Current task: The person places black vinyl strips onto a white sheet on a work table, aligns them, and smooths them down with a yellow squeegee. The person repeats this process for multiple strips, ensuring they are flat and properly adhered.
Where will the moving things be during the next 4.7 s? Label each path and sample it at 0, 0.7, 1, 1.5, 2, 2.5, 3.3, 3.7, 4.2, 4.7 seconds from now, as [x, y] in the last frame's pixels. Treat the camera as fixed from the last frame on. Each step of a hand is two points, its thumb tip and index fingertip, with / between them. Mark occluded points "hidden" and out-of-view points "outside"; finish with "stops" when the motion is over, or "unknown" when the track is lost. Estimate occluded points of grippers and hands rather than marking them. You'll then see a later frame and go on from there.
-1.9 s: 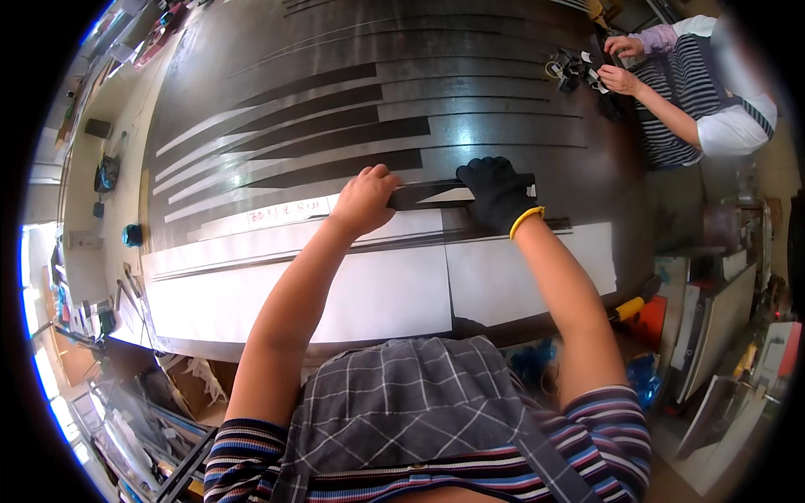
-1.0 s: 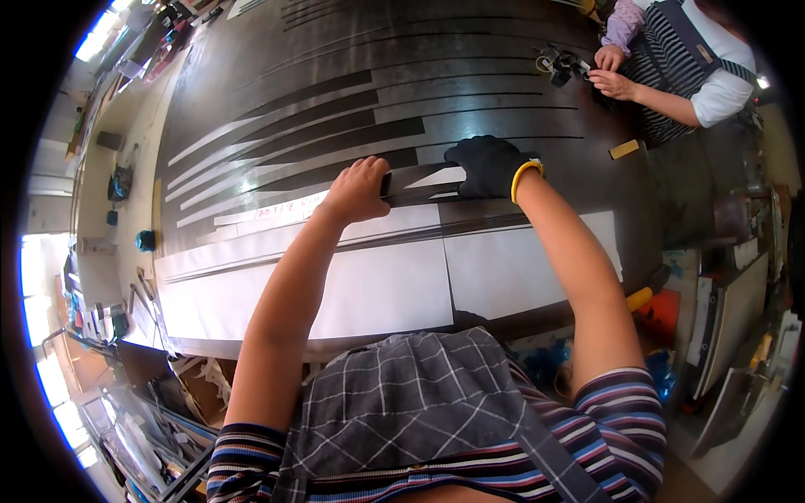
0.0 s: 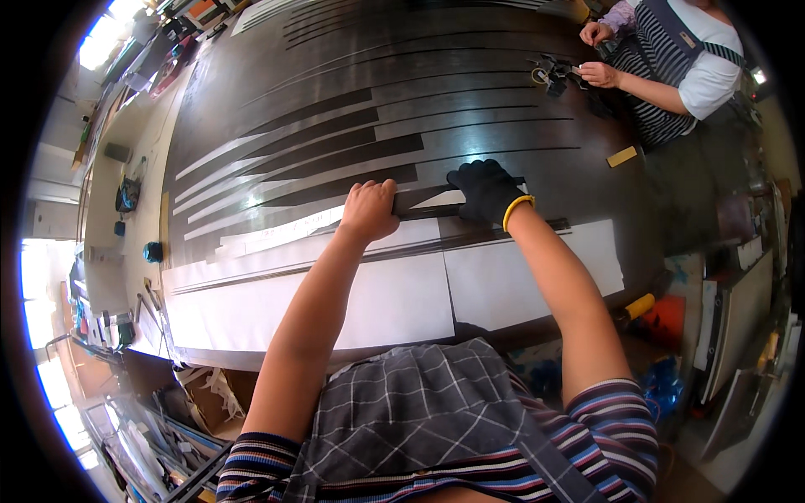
stack of black tapered vinyl strips with handwritten label: [375, 211] [350, 170] [177, 135] [119, 264] [159, 266] [180, 239] [311, 206] [351, 216] [329, 225] [327, 225]
bundle of black and white vinyl strips: hidden [372, 213] [370, 218] [359, 230] [357, 162] outside outside hidden hidden hidden
left hand: [385, 214]/[387, 198] [360, 185]/[364, 153] [186, 155]/[176, 77] [130, 271]/[112, 248] [160, 267]/[150, 255] [179, 241]/[169, 231] [309, 203]/[307, 191] [362, 224]/[362, 208] [335, 237]/[334, 209] [347, 235]/[344, 218]
right hand: [463, 208]/[460, 186] [428, 235]/[431, 213] [446, 206]/[441, 190] [451, 214]/[447, 194] [483, 147]/[464, 126] outside outside [440, 194]/[450, 173] [445, 219]/[449, 197] [447, 176]/[447, 175]

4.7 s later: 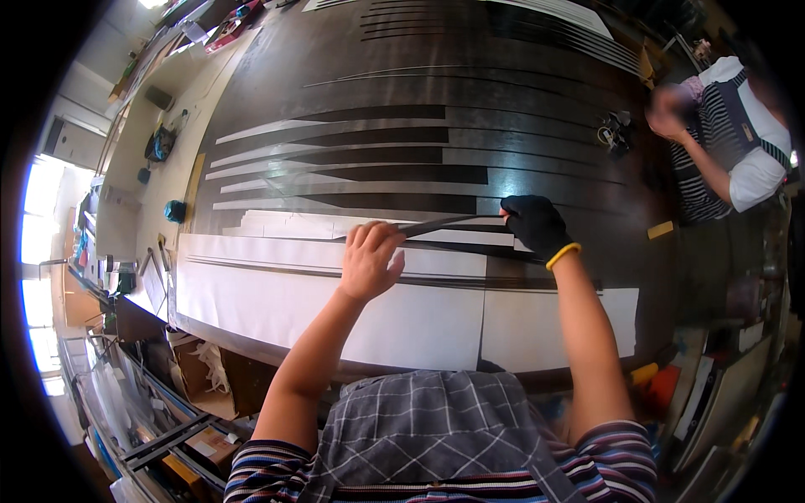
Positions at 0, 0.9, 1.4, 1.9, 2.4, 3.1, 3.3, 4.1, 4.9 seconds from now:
stack of black tapered vinyl strips with handwritten label: [377, 235] [373, 233] [369, 238] [362, 242] [378, 238] [386, 232] stops
left hand: [396, 250]/[398, 233] [402, 253]/[401, 241] [400, 251]/[401, 228] [315, 234]/[321, 228] [308, 238]/[313, 231] [325, 241]/[328, 211] [323, 241]/[327, 219] [321, 308]/[315, 297] [330, 321]/[316, 310]
right hand: [507, 216]/[506, 214] [503, 222]/[499, 223] [499, 256]/[499, 243] [499, 253]/[497, 246] [495, 241]/[498, 229] [570, 248]/[577, 244] [515, 292]/[525, 290] [547, 312]/[553, 309] [560, 308]/[565, 304]

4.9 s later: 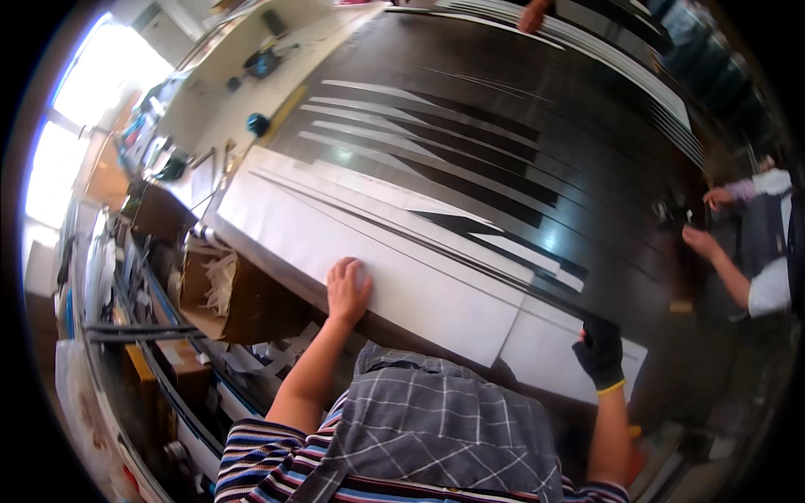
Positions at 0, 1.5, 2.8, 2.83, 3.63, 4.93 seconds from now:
single tapered black vinyl strip with clear film: hidden hidden [454, 226] [453, 225] [461, 244] [447, 252]
thin black vinyl pinstripe: [440, 255] [455, 310] stops
left hand: [367, 279]/[359, 264] [396, 266]/[399, 246] [439, 220]/[447, 230] [443, 220]/[449, 229] [499, 259]/[501, 251] [460, 260]/[462, 258]
right hand: [580, 340]/[585, 336] [565, 326]/[566, 329] [569, 280]/[566, 291] [570, 283]/[568, 292] [516, 274]/[526, 272] [515, 322]/[550, 294]

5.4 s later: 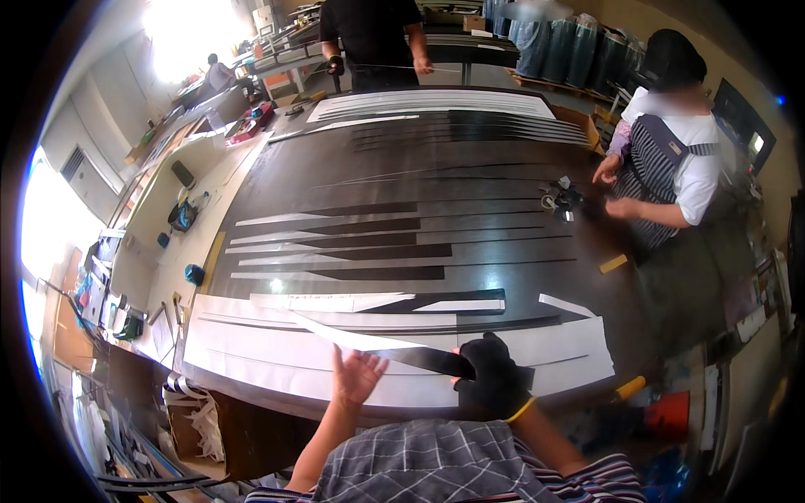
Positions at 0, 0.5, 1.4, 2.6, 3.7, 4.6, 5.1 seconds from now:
single tapered black vinyl strip with clear film: [396, 352] [366, 382] [368, 384] [368, 384] [376, 386] [380, 390] [382, 389]
left hand: [337, 345]/[365, 342] [318, 377]/[321, 377] [325, 418]/[322, 414] [433, 321]/[411, 283] [400, 394]/[395, 386] [394, 383]/[393, 378] [396, 382]/[390, 383]
right hand: [458, 378]/[462, 359] [446, 401]/[447, 385] [580, 328]/[626, 307] [531, 383]/[550, 371] [527, 383]/[542, 371] [475, 393]/[483, 386] [473, 394]/[483, 387]

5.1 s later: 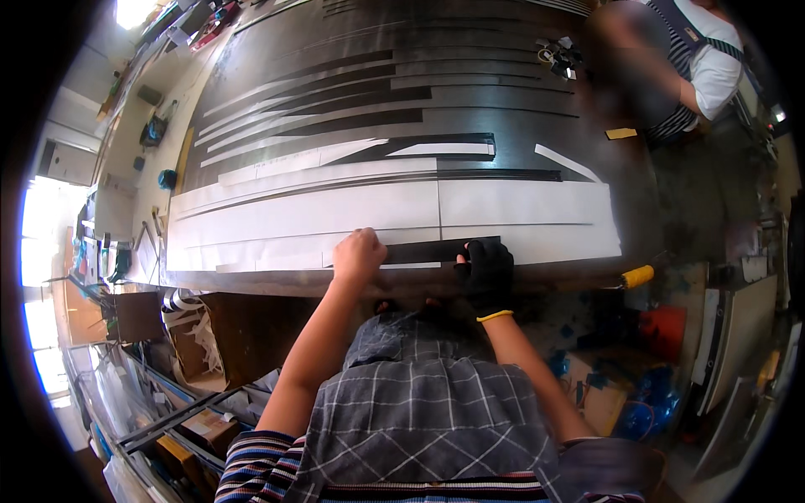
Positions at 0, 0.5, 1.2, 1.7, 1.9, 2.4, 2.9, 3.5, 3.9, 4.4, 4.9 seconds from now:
single tapered black vinyl strip with clear film: [360, 255] [347, 261] [355, 261] [329, 264] [329, 264] [328, 262] [339, 285] [329, 262] [299, 275] [381, 266] [382, 264]
long white backing paper strip: [308, 257] [274, 270] [147, 326] [164, 330] hidden hidden hidden hidden hidden hidden hidden
left hand: [374, 245]/[368, 248] [239, 279]/[235, 282] [103, 320]/[107, 329] [201, 300]/[199, 298] [250, 292]/[249, 289] [295, 328]/[294, 327] [305, 330]/[305, 328] [303, 281]/[300, 265] [221, 259]/[212, 242] [250, 262]/[250, 256] [254, 261]/[255, 260]
right hand: [460, 259]/[470, 250] [469, 258]/[479, 250] [472, 250]/[488, 247] [373, 301]/[382, 305] [371, 296]/[378, 296] [427, 277]/[447, 250] [445, 301]/[444, 290] [482, 281]/[482, 282] [449, 283]/[452, 285] [456, 270]/[457, 265] [642, 204]/[661, 180]

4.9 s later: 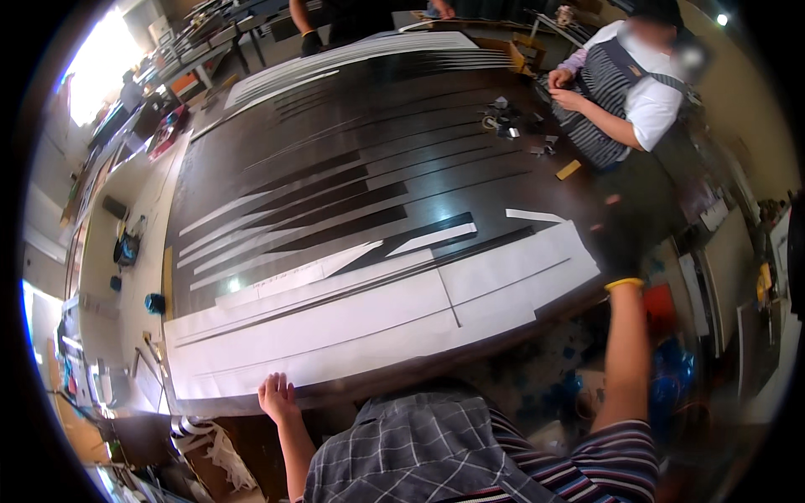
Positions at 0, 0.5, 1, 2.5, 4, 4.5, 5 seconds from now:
single tapered black vinyl strip with clear film: [396, 351] [372, 361] [299, 376] [272, 371] [252, 372] [278, 364] [289, 362]
thin black vinyl pinstripe: [396, 313] [396, 313] [396, 313] [409, 323] [373, 333] [393, 339] [393, 340]
left hand: [272, 374]/[272, 373] [260, 384]/[260, 388] [240, 385]/[247, 388] [227, 383]/[216, 375] stops
right hand: [608, 228]/[617, 203] [477, 227]/[473, 220] [253, 379]/[252, 372] [236, 366]/[241, 362] [268, 372]/[280, 371] [359, 350]/[378, 347] [374, 343]/[390, 337]

